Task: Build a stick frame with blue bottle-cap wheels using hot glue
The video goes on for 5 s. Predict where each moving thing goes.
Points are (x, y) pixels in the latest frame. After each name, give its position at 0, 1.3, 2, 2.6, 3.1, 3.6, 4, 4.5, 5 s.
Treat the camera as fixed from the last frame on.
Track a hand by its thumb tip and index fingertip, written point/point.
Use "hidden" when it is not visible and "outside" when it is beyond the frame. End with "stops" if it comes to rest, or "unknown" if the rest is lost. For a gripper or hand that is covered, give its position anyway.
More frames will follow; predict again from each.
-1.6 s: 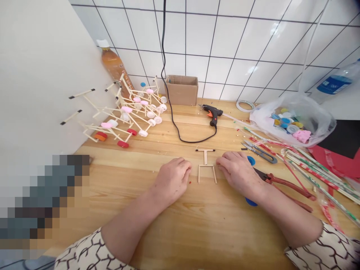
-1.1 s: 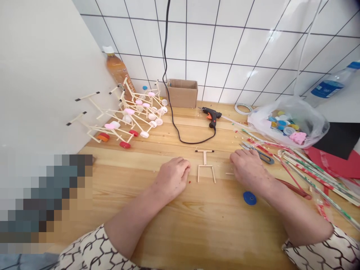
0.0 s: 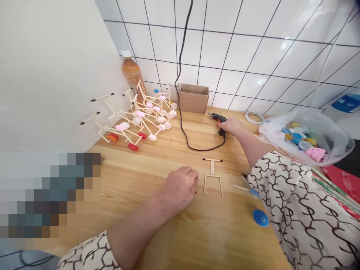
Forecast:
black hot glue gun: (220, 120) (312, 79) (266, 139) (244, 159) (239, 167) stops
left hand: (195, 178)/(196, 184) (202, 190)/(203, 194) (202, 194)/(202, 195) (204, 194)/(204, 193) stops
right hand: (216, 125)/(223, 125) (293, 104)/(299, 97) (257, 153)/(251, 143) (243, 173)/(237, 168) (241, 180)/(235, 174) (240, 181)/(234, 173) stops

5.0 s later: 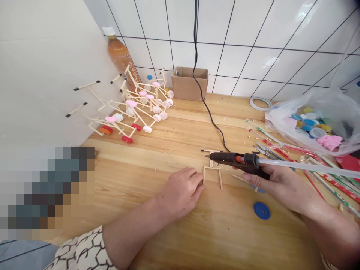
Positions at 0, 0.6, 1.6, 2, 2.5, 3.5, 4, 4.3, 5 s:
black hot glue gun: (239, 161) (240, 162) (243, 167) (239, 170) (237, 169) (238, 169) (244, 164) (250, 160) (262, 165)
left hand: (202, 184)/(203, 185) (201, 185)/(203, 185) (202, 186)/(202, 186) (202, 185)/(202, 186) (202, 186)/(202, 185) (202, 185)/(202, 186) (202, 185)/(203, 186) (202, 185)/(203, 186) (217, 206)/(223, 194)
right hand: (241, 177)/(233, 165) (242, 175)/(233, 164) (249, 179)/(247, 178) (246, 181)/(243, 181) (243, 179)/(238, 174) (245, 179)/(238, 173) (251, 178)/(248, 178) (255, 175)/(246, 169) (269, 180)/(268, 182)

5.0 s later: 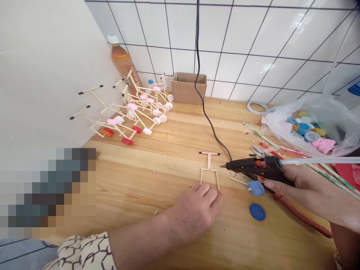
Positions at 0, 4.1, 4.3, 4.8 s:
left hand: (213, 207)/(220, 195) (219, 201)/(220, 196) (225, 218)/(224, 211) (227, 237)/(227, 225)

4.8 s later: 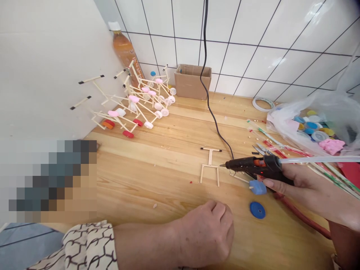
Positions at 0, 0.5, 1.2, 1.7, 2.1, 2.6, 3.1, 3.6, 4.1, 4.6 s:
left hand: (226, 233)/(226, 221) (222, 229)/(223, 222) (220, 218)/(221, 208) (219, 215)/(220, 206) (218, 214)/(220, 203) (220, 218)/(225, 201) stops

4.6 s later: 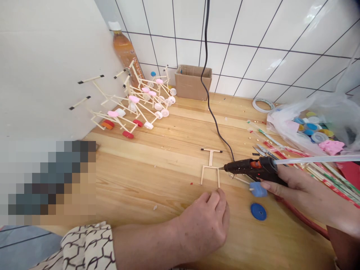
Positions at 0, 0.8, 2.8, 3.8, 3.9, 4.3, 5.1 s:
black hot glue gun: (254, 167) (255, 167) (311, 136) (233, 100) (232, 102) (229, 107) (232, 113)
left hand: (220, 218)/(227, 201) (221, 218)/(226, 201) (219, 218)/(226, 202) (219, 216)/(220, 204) (219, 217)/(221, 204) (217, 220)/(219, 209) (220, 233)/(215, 233)

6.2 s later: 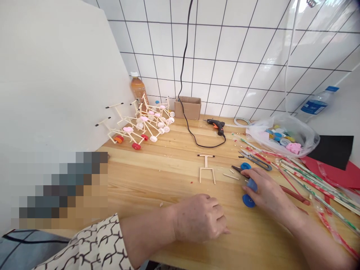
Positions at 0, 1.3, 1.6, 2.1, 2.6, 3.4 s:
light blue bottle-cap wheel with axle: (251, 184) (210, 184) (208, 184) (208, 184) (221, 206) (219, 200)
left hand: (229, 234)/(216, 224) (210, 188)/(213, 182) (209, 187)/(211, 182) (208, 186)/(209, 182) (221, 211)/(219, 202) (219, 204)/(220, 196)
right hand: (245, 184)/(241, 175) (233, 178)/(233, 165) (234, 181)/(233, 169) (231, 183)/(229, 174) (226, 201)/(223, 195) (227, 198)/(226, 203)

